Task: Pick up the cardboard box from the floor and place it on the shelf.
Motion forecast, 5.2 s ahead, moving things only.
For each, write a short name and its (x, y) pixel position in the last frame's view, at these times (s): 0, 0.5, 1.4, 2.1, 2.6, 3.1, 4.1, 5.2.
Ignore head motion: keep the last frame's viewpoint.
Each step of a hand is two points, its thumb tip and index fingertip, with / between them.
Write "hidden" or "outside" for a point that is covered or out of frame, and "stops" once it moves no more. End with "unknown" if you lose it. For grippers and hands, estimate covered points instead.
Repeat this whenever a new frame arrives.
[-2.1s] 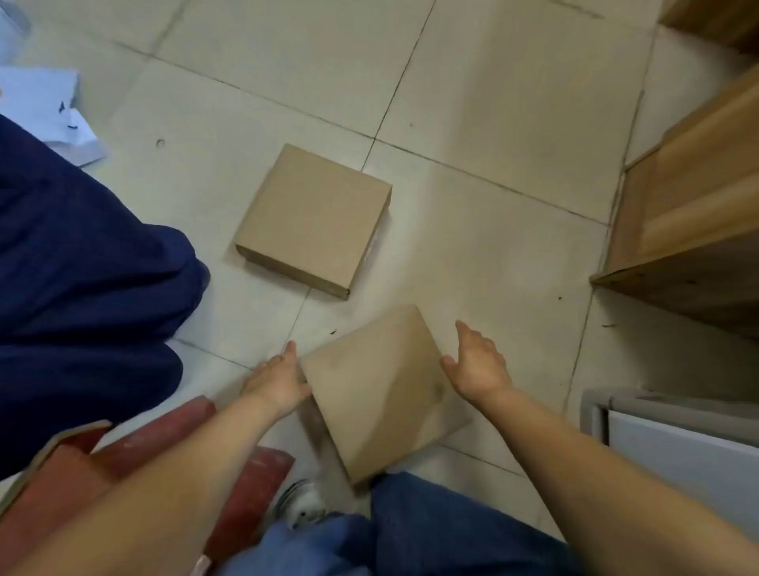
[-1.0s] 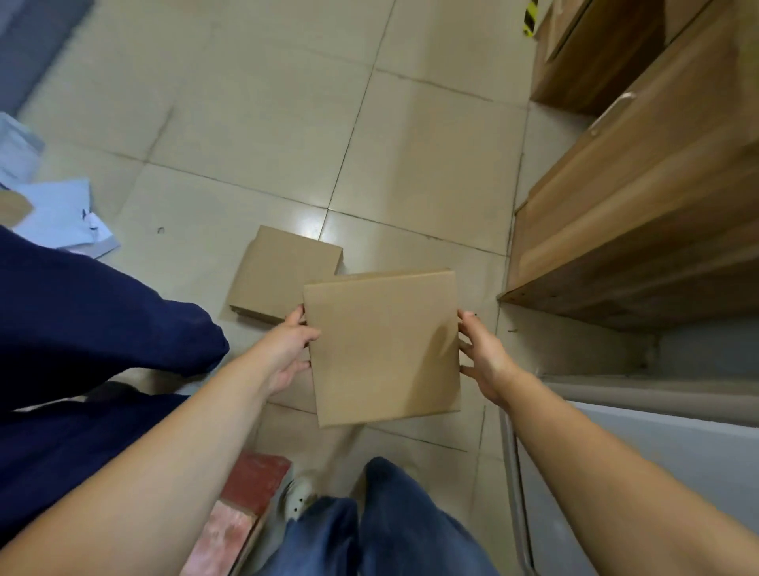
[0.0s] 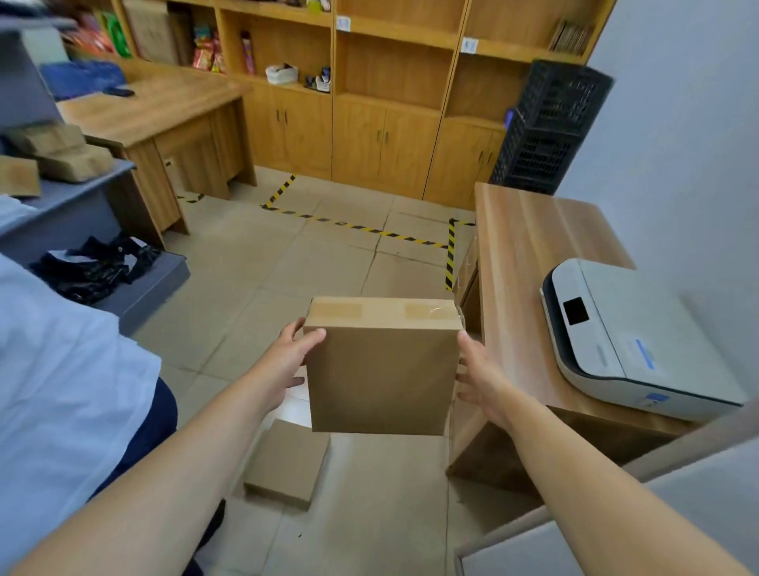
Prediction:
cardboard box labeled 菏泽: (383, 366) (393, 335) (384, 295) (399, 294) (426, 287) (428, 259) (418, 116) (442, 67)
left hand: (323, 327)/(306, 318) (322, 330)/(306, 294) (304, 317)/(286, 294) (302, 303)/(278, 238) (324, 300)/(310, 249) (342, 277)/(326, 257) (380, 152)/(363, 134) (418, 98)/(418, 80)
right hand: (457, 327)/(453, 337) (475, 329)/(467, 334) (470, 311)/(472, 313) (514, 257)/(525, 217) (527, 238)/(518, 210) (488, 251)/(524, 229) (427, 163)/(459, 129) (446, 99)/(465, 80)

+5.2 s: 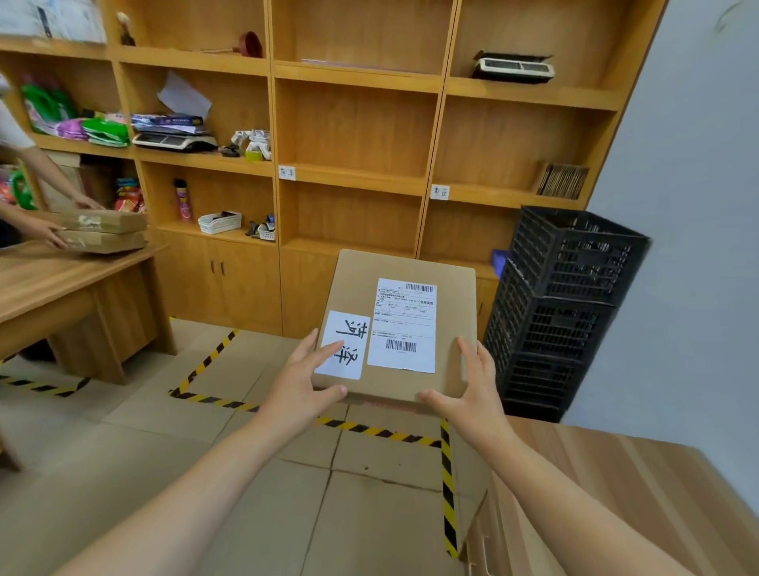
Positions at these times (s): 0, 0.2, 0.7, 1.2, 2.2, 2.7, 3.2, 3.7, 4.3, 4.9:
cardboard box labeled 菏泽: (397, 327) (382, 286) (374, 251) (368, 220) (314, 190) (311, 170) (301, 153) stops
left hand: (345, 386)/(344, 339) (339, 332)/(341, 293) (346, 278)/(346, 254) (349, 240)/(346, 222) (298, 204)/(296, 191) (298, 184)/(292, 170) (289, 166)/(282, 152) (279, 162)/(281, 151) (282, 162)/(286, 149) (285, 160)/(290, 147)
right hand: (418, 390)/(459, 331) (397, 330)/(433, 288) (382, 279)/(409, 251) (375, 241)/(393, 220) (316, 210)/(328, 190) (315, 188)/(325, 170) (304, 172)/(311, 156) (297, 163)/(306, 152) (298, 154)/(305, 150) (304, 159)/(308, 148)

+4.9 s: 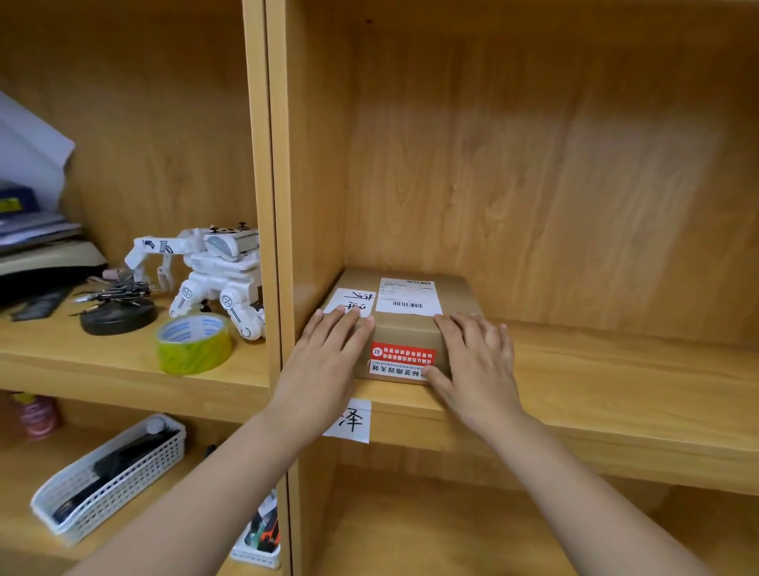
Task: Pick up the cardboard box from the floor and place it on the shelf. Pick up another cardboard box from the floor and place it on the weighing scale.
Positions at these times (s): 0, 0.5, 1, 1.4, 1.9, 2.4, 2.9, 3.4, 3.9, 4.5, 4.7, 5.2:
cardboard box labeled 菏泽: (401, 317) (393, 322) (374, 331) hidden hidden hidden hidden hidden hidden hidden hidden hidden
left hand: (343, 376)/(364, 320) (387, 368)/(407, 329) (504, 498)/(536, 458) outside unknown
right hand: (424, 367)/(439, 316) (445, 381)/(475, 323) outside/(634, 510) unknown

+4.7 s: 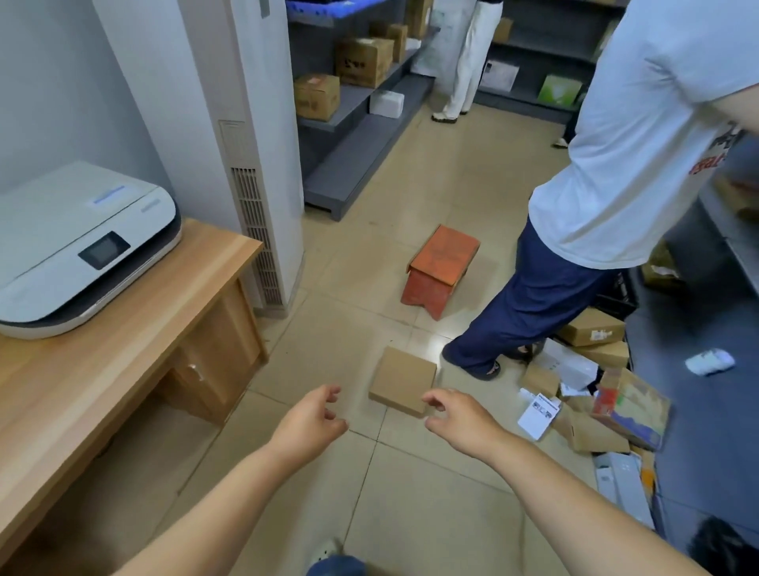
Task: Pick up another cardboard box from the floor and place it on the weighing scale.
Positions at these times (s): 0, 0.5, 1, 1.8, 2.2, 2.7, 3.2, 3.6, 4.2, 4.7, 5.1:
cardboard box labeled 枣庄: (403, 381) (403, 381) (403, 381) (403, 381) (402, 380) (389, 366) (369, 298) (346, 233) (318, 200) (256, 234) (183, 228)
left hand: (344, 420)/(338, 385) (378, 344)/(371, 323) (403, 324)/(391, 312) (374, 376)/(366, 371) (377, 380)/(372, 375) (365, 364)/(362, 365) (343, 304)/(337, 300) (323, 245)/(302, 227) (289, 211)/(266, 196) (224, 255)/(195, 255) (92, 255)/(64, 250)
right hand: (424, 418)/(421, 397) (435, 352)/(427, 344) (446, 336)/(442, 331) (415, 388)/(421, 385) (413, 391)/(421, 389) (401, 368)/(413, 372) (390, 298)/(395, 297) (378, 233)/(381, 222) (358, 191)/(360, 183) (302, 212)/(298, 203) (242, 172)/(233, 192)

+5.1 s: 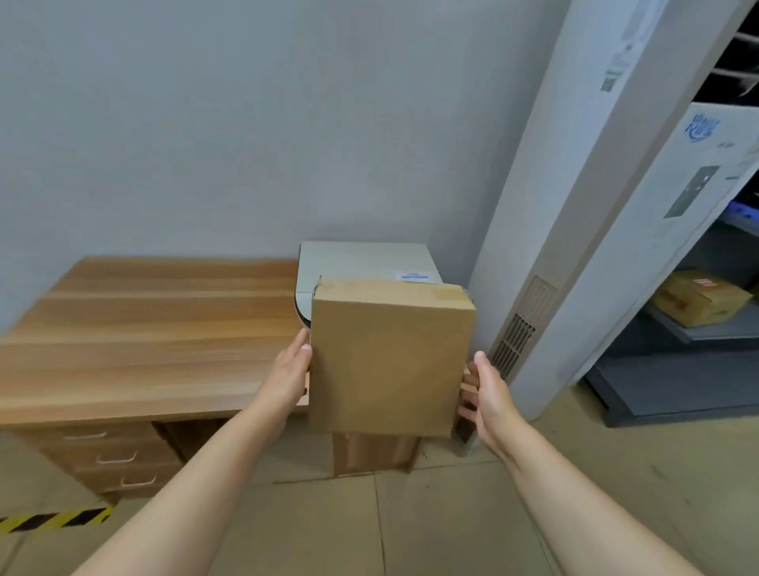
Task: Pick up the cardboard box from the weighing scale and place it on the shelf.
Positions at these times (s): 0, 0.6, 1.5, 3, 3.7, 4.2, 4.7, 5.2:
cardboard box labeled 枣庄: (388, 359) (354, 292) (386, 270) (325, 294) outside outside outside outside
left hand: (306, 340)/(306, 321) (256, 263)/(285, 279) (321, 298)/(311, 255) (268, 310)/(215, 267) outside outside outside outside
right hand: (475, 354)/(457, 360) (439, 291)/(414, 302) (438, 270)/(447, 263) (356, 253)/(365, 183) (68, 342)/(71, 243) outside outside outside

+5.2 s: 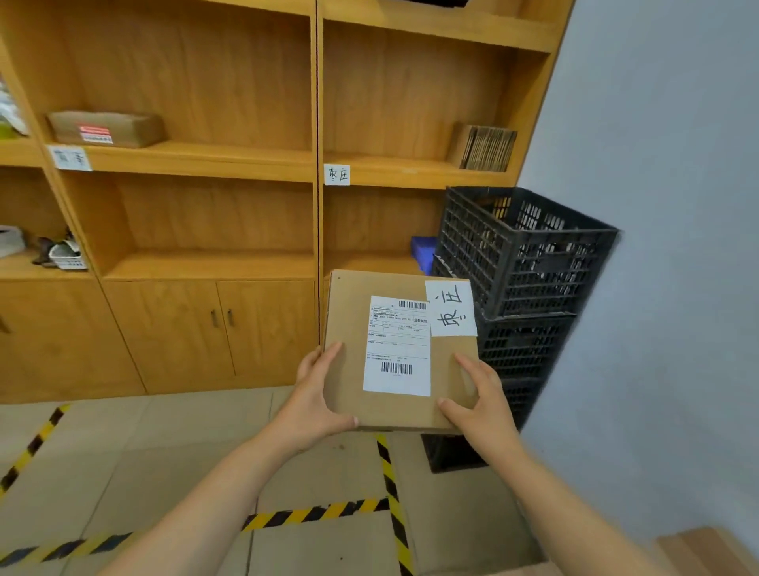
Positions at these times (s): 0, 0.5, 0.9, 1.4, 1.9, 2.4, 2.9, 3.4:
cardboard box labeled 枣庄: (400, 352) (362, 256) (367, 232) (387, 187) (378, 156) (365, 135) (358, 137) (354, 137)
left hand: (363, 419)/(341, 339) (332, 297)/(323, 249) (341, 267)/(333, 225) (370, 220)/(358, 181) (362, 188)/(351, 152) (350, 159)/(349, 135) (345, 147)/(347, 137) (332, 157)/(340, 143)
right hand: (439, 399)/(456, 350) (389, 288)/(402, 258) (387, 258)/(398, 234) (403, 212)/(411, 189) (392, 180)/(399, 160) (379, 155)/(384, 137) (373, 139)/(376, 137) (367, 150)/(371, 139)

